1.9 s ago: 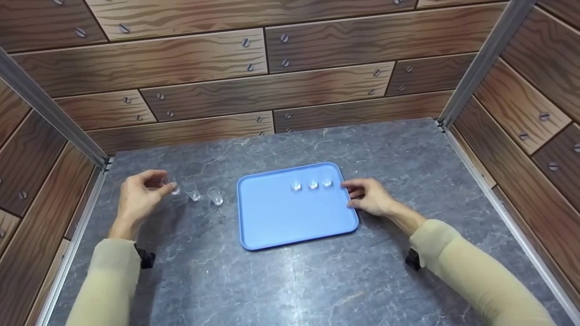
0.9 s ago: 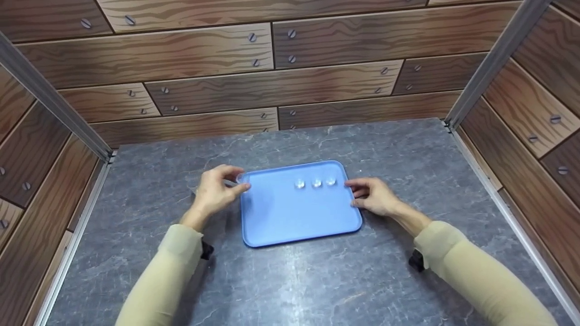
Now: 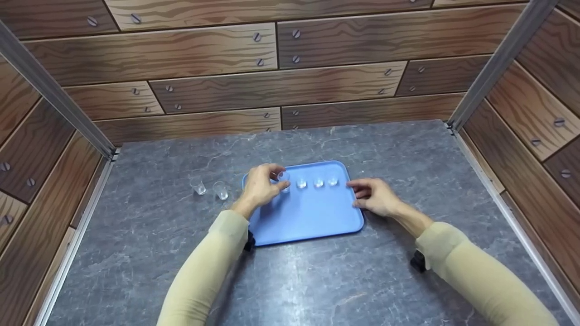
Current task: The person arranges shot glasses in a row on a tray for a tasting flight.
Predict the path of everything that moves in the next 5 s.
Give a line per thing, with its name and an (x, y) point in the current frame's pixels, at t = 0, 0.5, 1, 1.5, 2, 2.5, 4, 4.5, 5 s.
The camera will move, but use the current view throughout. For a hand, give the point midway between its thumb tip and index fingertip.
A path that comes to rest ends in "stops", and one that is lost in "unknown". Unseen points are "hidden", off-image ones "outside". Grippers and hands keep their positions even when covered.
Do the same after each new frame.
left hand: (296, 180) (299, 180) (298, 181) (286, 178) (261, 168) (225, 167) (208, 186) (203, 181) (207, 173)

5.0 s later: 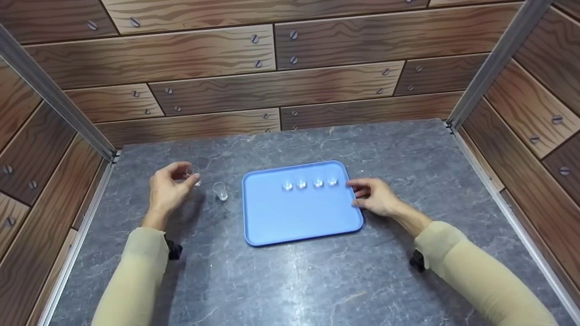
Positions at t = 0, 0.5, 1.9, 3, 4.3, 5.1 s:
clear shot glass: (193, 177) (215, 171) (270, 184) (273, 185) stops
left hand: (207, 174) (228, 169) (282, 185) (282, 184) (235, 183) (233, 192)

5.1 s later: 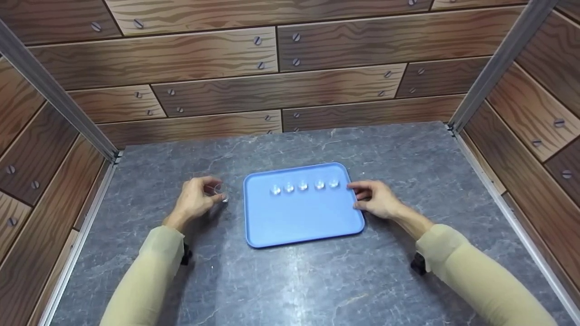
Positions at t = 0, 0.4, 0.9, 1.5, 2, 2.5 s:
clear shot glass: (222, 193) (222, 194) (222, 192) (236, 187) (252, 185) (260, 188)
left hand: (234, 193) (234, 193) (234, 191) (248, 186) (263, 185) (271, 187)

